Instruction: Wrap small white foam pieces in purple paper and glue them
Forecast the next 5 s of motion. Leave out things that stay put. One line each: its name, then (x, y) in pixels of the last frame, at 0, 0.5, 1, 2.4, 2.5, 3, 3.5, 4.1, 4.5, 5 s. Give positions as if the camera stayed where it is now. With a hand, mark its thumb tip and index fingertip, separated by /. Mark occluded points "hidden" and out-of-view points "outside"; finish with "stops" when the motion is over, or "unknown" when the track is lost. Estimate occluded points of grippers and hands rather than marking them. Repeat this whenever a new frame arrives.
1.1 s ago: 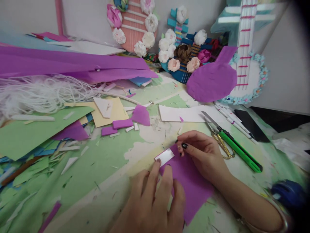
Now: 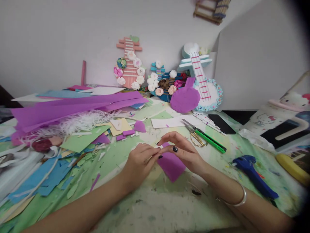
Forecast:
small white foam rectangle: (158, 147) (158, 147) (158, 147) (158, 147) (158, 147) (156, 143) (157, 137) (159, 143) stops
blue hot glue gun: (250, 170) (250, 170) (250, 170) (250, 170) (250, 170) (248, 166) (227, 157) (192, 142) (187, 149) (190, 146)
left hand: (158, 154)/(163, 152) (164, 172)/(168, 178) (172, 182)/(168, 191) (152, 144)/(154, 142) (154, 146)/(155, 144) (157, 143)/(155, 148) (160, 142)/(160, 138) (162, 148)/(159, 140) (164, 150)/(158, 144) (162, 147)/(154, 143)
right hand: (173, 148)/(166, 140) (194, 174)/(182, 163) (171, 180)/(168, 169) (257, 189)/(250, 179) (256, 185)/(252, 176) (246, 171)/(254, 175) unknown

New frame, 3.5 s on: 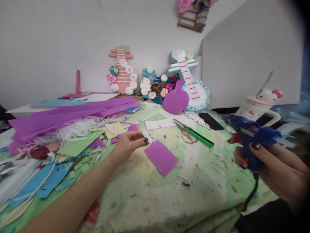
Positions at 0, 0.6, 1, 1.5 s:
small white foam rectangle: (147, 137) (150, 142) stops
blue hot glue gun: (213, 150) (178, 138) (174, 145) (177, 141)
left hand: (149, 140)/(150, 137) (152, 146)/(149, 139) (153, 147)/(148, 142) (152, 144)/(145, 141)

